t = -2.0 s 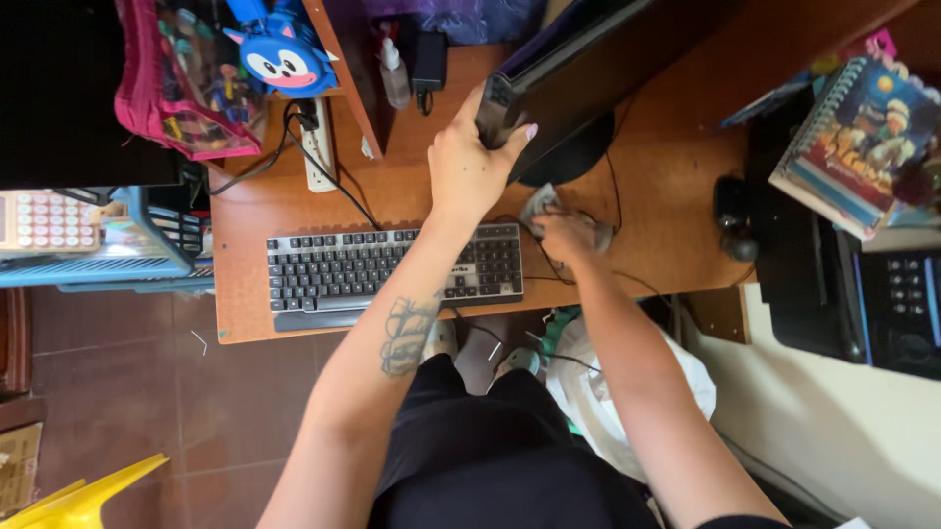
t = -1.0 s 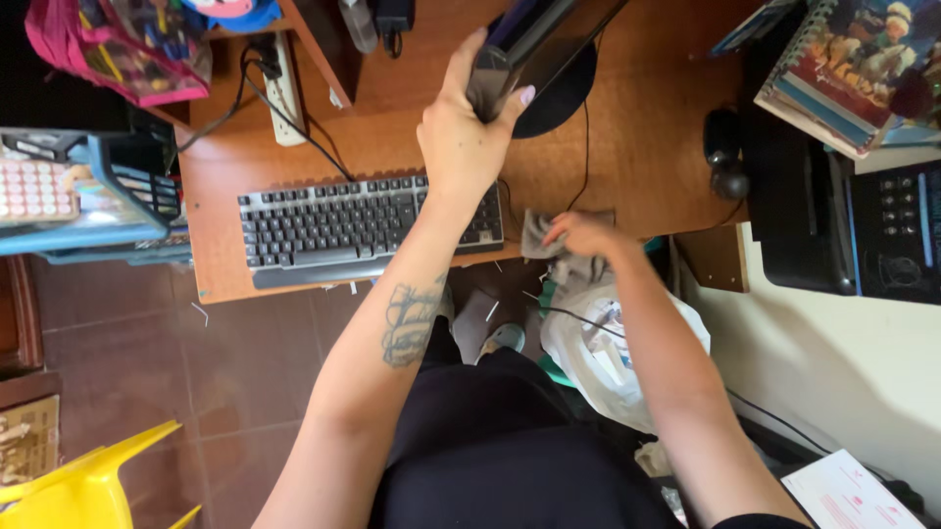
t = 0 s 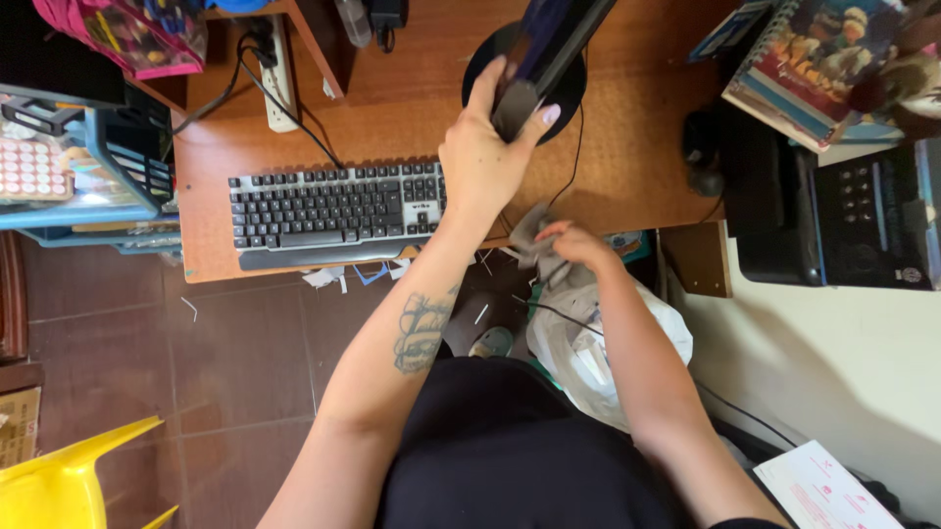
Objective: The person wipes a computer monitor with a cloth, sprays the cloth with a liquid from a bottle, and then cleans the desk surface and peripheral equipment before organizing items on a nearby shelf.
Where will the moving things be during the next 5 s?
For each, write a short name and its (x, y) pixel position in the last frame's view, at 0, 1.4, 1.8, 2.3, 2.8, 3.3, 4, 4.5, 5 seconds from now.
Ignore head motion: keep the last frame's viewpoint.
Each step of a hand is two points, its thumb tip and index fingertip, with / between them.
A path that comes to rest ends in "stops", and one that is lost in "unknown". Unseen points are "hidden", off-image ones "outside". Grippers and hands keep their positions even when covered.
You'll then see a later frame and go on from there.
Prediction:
black computer monitor: (551, 51) (652, 83) (653, 75) outside (626, 135) stops
gray cleaning cloth: (547, 247) (769, 157) (745, 171) (604, 146) (445, 168) (463, 144) (443, 137) (389, 140) (392, 137)
small clear mist bottle: (353, 21) (353, 21) (353, 21) (353, 21) (353, 21) (353, 21) (313, 71) (295, 85) (308, 61)
left hand: (552, 112)/(499, 57) (669, 253)/(620, 159) (656, 261)/(608, 170) (592, 259)/(595, 191) (436, 242)/(436, 208) (393, 116)/(381, 56) (355, 43)/(367, 34) (274, 82)/(277, 63) (282, 41)/(278, 21)
right hand: (561, 246)/(539, 238) (739, 154)/(787, 88) (714, 172)/(762, 109) (606, 206)/(680, 151) (447, 177)/(469, 148) (477, 141)/(491, 136) (448, 130)/(455, 121) (391, 136)/(401, 119) (391, 131)/(399, 118)

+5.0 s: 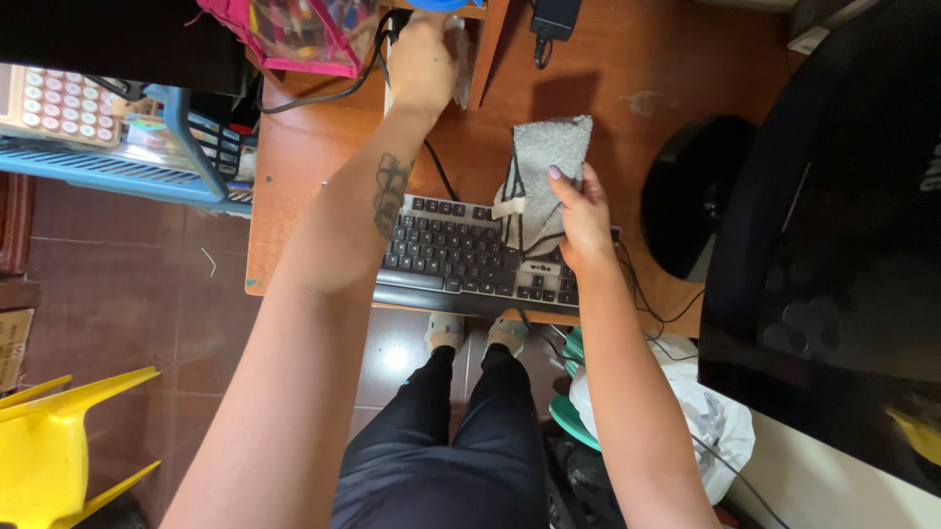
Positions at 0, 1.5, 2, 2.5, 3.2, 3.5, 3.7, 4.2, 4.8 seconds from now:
gray cleaning cloth: (547, 176) (607, 78) (603, 79) (624, 78) (589, 119) (601, 230) (660, 273) outside hidden
small clear mist bottle: (460, 62) hidden hidden (423, 44) stops
red heart-headed figurine: hidden hidden hidden hidden (641, 77) (825, 135) outside hidden hidden
right hand: (552, 172)/(558, 154) (583, 114)/(597, 78) (579, 116)/(592, 82) (574, 118)/(593, 84) (598, 151)/(599, 122) (656, 177)/(644, 153) (708, 217)/(744, 148) outside unknown

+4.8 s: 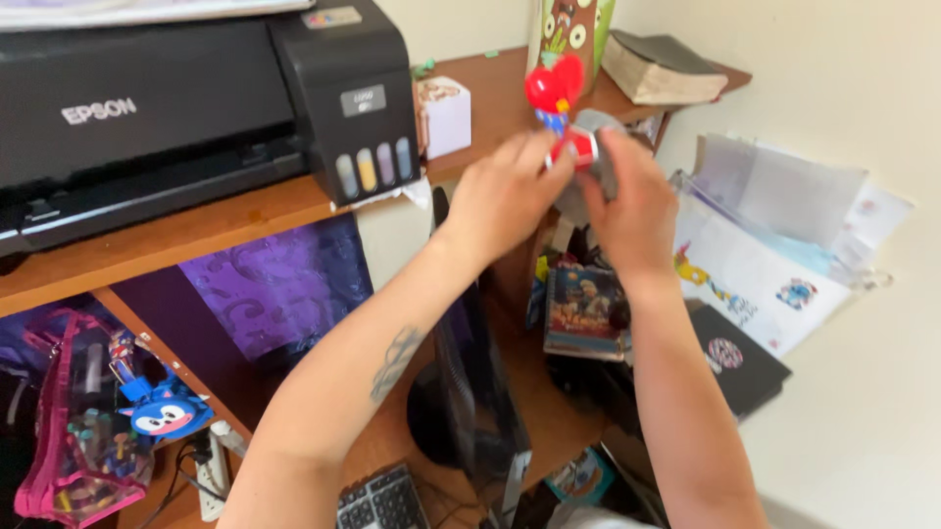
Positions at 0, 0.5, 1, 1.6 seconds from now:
gray cleaning cloth: (591, 159) (584, 102) (609, 97) (509, 244)
red heart-headed figurine: (557, 118) (535, 68) (529, 72) (513, 94)
left hand: (543, 181)/(559, 154) (536, 114)/(534, 103) (531, 121)/(526, 103) (449, 313)/(453, 283)
right hand: (582, 177)/(603, 137) (588, 98)/(600, 76) (626, 92)/(639, 76) (523, 244)/(520, 207)

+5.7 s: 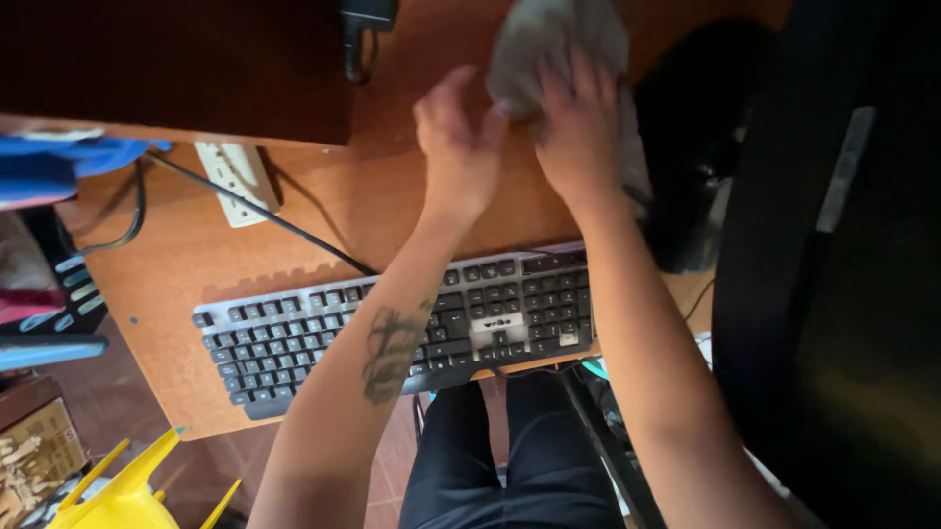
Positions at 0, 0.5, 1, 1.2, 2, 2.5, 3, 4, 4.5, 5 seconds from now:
gray cleaning cloth: (559, 51) (569, 57) (579, 62) (598, 126) (630, 325) (619, 465) (558, 253) (732, 484) outside outside
left hand: (499, 112)/(460, 68) (537, 111)/(538, 81) (525, 122)/(525, 102) (529, 143)/(528, 120) (567, 399)/(570, 381) (552, 482)/(552, 463) (539, 472)/(530, 427) (629, 499)/(636, 459) outside outside
right hand: (556, 114)/(546, 62) (616, 9)/(618, 2) (607, 79)/(614, 48) (600, 164)/(618, 119) (620, 373)/(625, 346) (662, 494)/(652, 465) (558, 301)/(553, 263) (745, 523)/(740, 498) outside outside

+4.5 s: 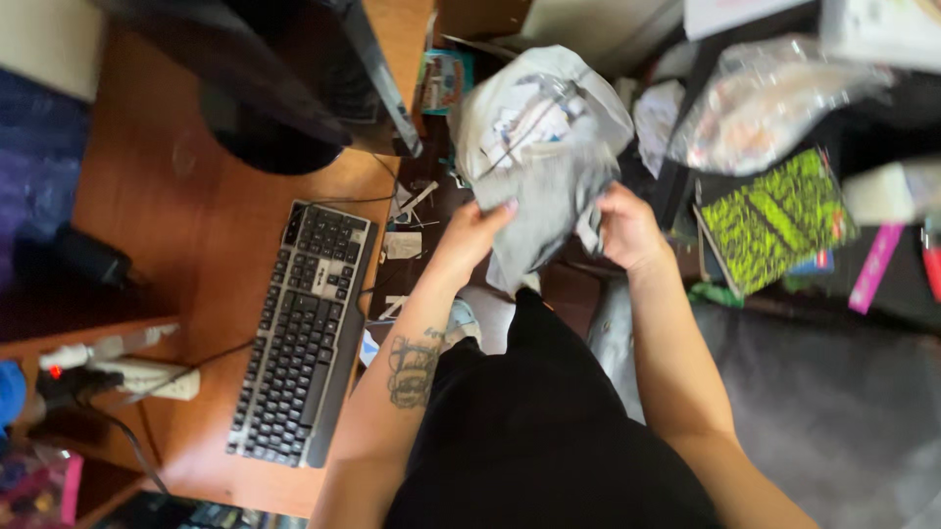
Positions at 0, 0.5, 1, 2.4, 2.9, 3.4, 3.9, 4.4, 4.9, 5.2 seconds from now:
gray cleaning cloth: (544, 206) (603, 187) (734, 136) (704, 92) (639, 83) (622, 93) (647, 69) (651, 82) (701, 124) (746, 142)
spray bottle with white trigger: (890, 191) (890, 191) (890, 191) (930, 125) (680, 214) (690, 231) (693, 236) (726, 237) (783, 247) outside
left hand: (514, 207)/(510, 209) (636, 160)/(649, 101) (689, 126)/(707, 78) (656, 74)/(691, 64) (578, 65)/(622, 39) (576, 73)/(619, 49) (598, 50)/(644, 23) (585, 52)/(631, 29) (651, 77)/(694, 74) (713, 96)/(753, 107)
right hand: (603, 193)/(586, 180) (630, 187)/(609, 181) (789, 158)/(797, 119) (937, 110)/outside (719, 173)/(717, 115) (684, 198)/(675, 161) (682, 211)/(668, 188) (718, 214)/(707, 190) (794, 215)/(792, 185) outside

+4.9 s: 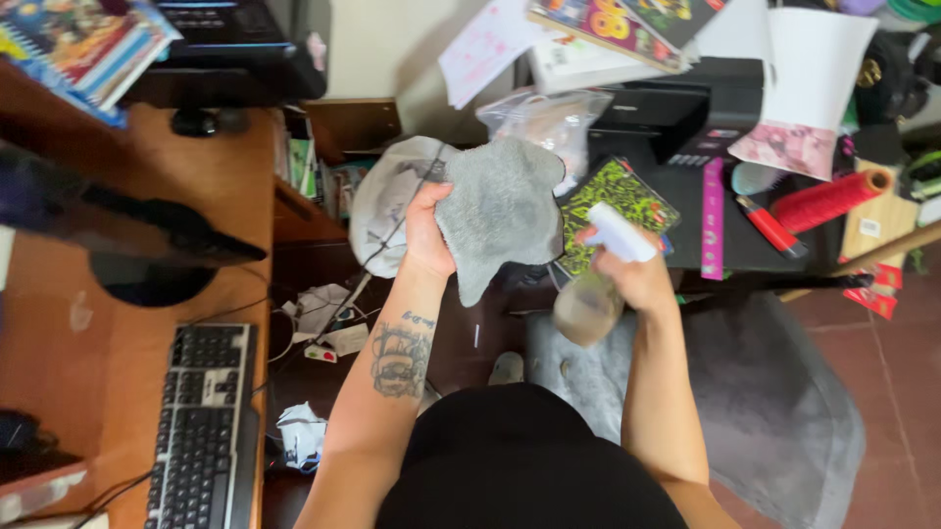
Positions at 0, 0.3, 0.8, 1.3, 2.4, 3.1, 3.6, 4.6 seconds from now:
black computer monitor: (118, 213) (118, 213) (118, 213) (118, 213) (118, 213) outside outside outside
gray cleaning cloth: (500, 209) (544, 210) (591, 228) (498, 220) outside outside outside outside
spray bottle with white trigger: (597, 287) (704, 226) (724, 183) (653, 173) hidden hidden hidden hidden
left hand: (445, 186)/(480, 174) (503, 185)/(539, 183) (562, 195)/(592, 199) (448, 199)/(484, 190) outside (49, 300)/outside outside outside
right hand: (597, 258)/(586, 235) (735, 200)/(751, 165) (732, 165)/(758, 144) (621, 190)/(653, 168) (39, 226)/(32, 212) outside (17, 284)/(8, 261) outside

